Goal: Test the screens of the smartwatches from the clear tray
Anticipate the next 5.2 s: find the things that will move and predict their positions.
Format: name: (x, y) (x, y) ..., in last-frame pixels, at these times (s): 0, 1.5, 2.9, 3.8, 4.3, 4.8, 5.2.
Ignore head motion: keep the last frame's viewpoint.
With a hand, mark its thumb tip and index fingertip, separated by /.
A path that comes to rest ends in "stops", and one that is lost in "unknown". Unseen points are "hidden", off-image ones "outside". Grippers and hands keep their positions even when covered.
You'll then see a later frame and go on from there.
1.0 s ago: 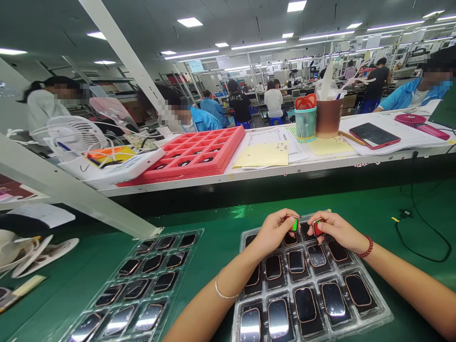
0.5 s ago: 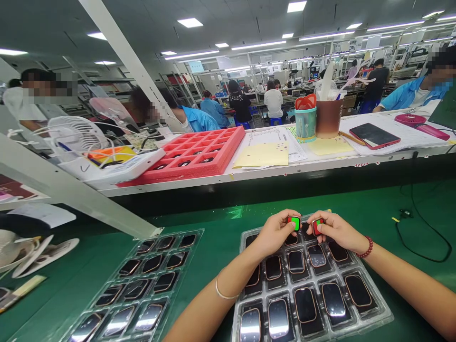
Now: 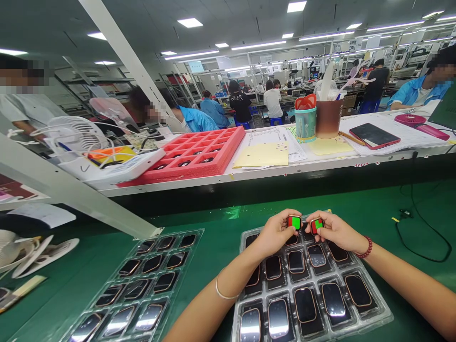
rose-gold smartwatch: (295, 223) (298, 224) (293, 223) (280, 218) (278, 236) (281, 238) (283, 242)
rose-gold smartwatch: (317, 225) (316, 224) (315, 225) (317, 214) (302, 227) (305, 234) (305, 236)
left hand: (297, 231)/(301, 217) (299, 225)/(306, 217) (296, 233)/(301, 217) (276, 216)/(290, 218) (286, 252)/(283, 225) (288, 246)/(288, 227) (286, 249)/(288, 227)
right hand: (315, 232)/(308, 223) (317, 223)/(308, 220) (316, 229)/(306, 220) (320, 213)/(304, 216) (305, 243)/(296, 220) (302, 244)/(294, 233) (303, 246)/(295, 235)

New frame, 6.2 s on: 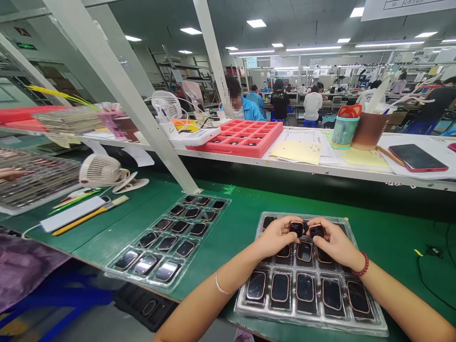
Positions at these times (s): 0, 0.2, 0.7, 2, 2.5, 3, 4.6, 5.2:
rose-gold smartwatch: (296, 229) (296, 228) (294, 231) (296, 294) (295, 284) (301, 225) (291, 228) (297, 221)
rose-gold smartwatch: (317, 232) (317, 232) (315, 234) (318, 236) (334, 255) hidden (352, 242) (319, 224)
left hand: (300, 237)/(304, 223) (302, 236)/(304, 223) (300, 234)/(302, 227) (279, 338)/(314, 272) (280, 326)/(313, 258) (307, 235)/(307, 217) (286, 254)/(298, 218) (302, 228)/(305, 219)
right hand: (314, 238)/(307, 228) (315, 238)/(307, 229) (315, 240)/(307, 231) (316, 243)/(310, 230) (345, 247)/(320, 236) outside (345, 247)/(331, 222) (318, 229)/(311, 216)

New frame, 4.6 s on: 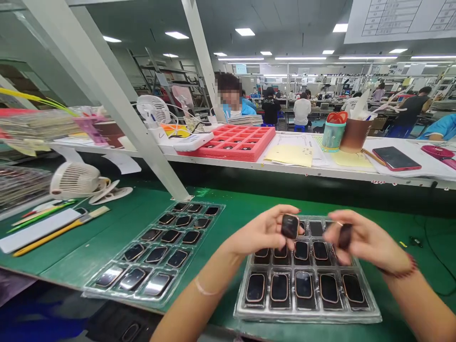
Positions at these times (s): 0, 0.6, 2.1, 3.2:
rose-gold smartwatch: (290, 226) (294, 221) (301, 228) (296, 228)
rose-gold smartwatch: (345, 236) (315, 223) (309, 229) (313, 229)
left hand: (287, 250)/(295, 217) (298, 228)/(300, 219) stops
right hand: (339, 241)/(326, 220) (314, 228)/(306, 216) (309, 233)/(303, 222) (315, 233)/(305, 220)

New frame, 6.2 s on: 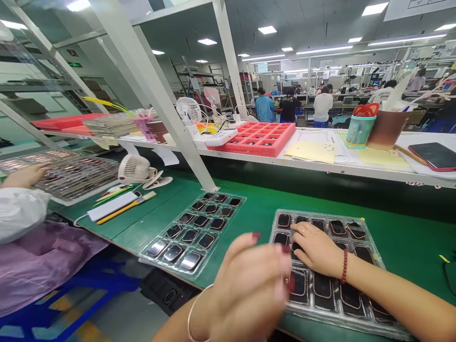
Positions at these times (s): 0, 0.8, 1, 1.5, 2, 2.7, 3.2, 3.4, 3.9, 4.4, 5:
rose-gold smartwatch: (281, 240) (293, 215) (294, 207) (299, 205) (317, 213) (315, 220) (314, 222) stops
rose-gold smartwatch: (297, 251) (297, 251) (297, 251) (327, 216) (343, 213) (338, 220) (339, 222) stops
right hand: (296, 250)/(293, 245) (298, 248)/(300, 241) (300, 252)/(303, 244) (322, 216)/(321, 213) (346, 213)/(337, 207) (337, 222)/(329, 214) (338, 225)/(331, 218) (337, 226)/(331, 219) (334, 223)/(330, 219) (336, 224)/(331, 222) (337, 228)/(329, 221)

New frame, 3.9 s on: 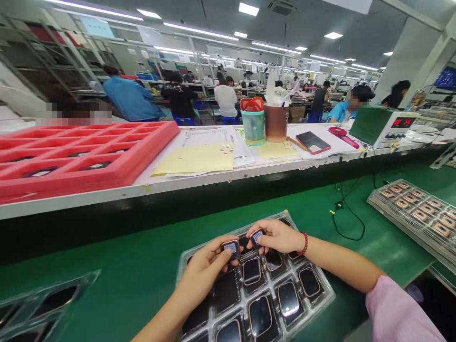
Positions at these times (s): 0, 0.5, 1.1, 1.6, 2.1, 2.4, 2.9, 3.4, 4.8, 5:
rose-gold smartwatch: (257, 237) (257, 241) (256, 241) (254, 246) (255, 243) (256, 243) (258, 248) (258, 247) (253, 247) (254, 242)
left hand: (238, 246)/(238, 240) (237, 251)/(241, 243) (231, 254)/(239, 240) (234, 251)/(239, 242) (233, 252)/(238, 237) (235, 256)/(238, 236) (233, 256)/(241, 247) (233, 257)/(242, 245) (236, 255)/(237, 241) (235, 260)/(237, 238)
right hand: (252, 241)/(247, 238) (253, 243)/(248, 242) (256, 246)/(246, 242) (255, 247)/(243, 245) (255, 242)/(245, 241) (257, 250)/(244, 241) (255, 249)/(247, 247) (254, 248)/(246, 246) (257, 252)/(241, 246) (257, 248)/(244, 239)

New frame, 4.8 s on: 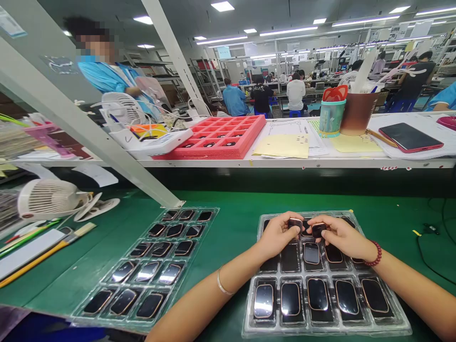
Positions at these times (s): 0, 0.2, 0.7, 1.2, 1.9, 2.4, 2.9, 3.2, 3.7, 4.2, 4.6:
left hand: (303, 231)/(304, 220) (302, 234)/(304, 217) (298, 235)/(304, 216) (301, 232)/(304, 215) (304, 231)/(305, 220) (301, 221)/(304, 224) (302, 227)/(306, 215) (304, 232)/(306, 215) (305, 229)/(305, 221) (303, 233)/(304, 219) (300, 234)/(303, 215)

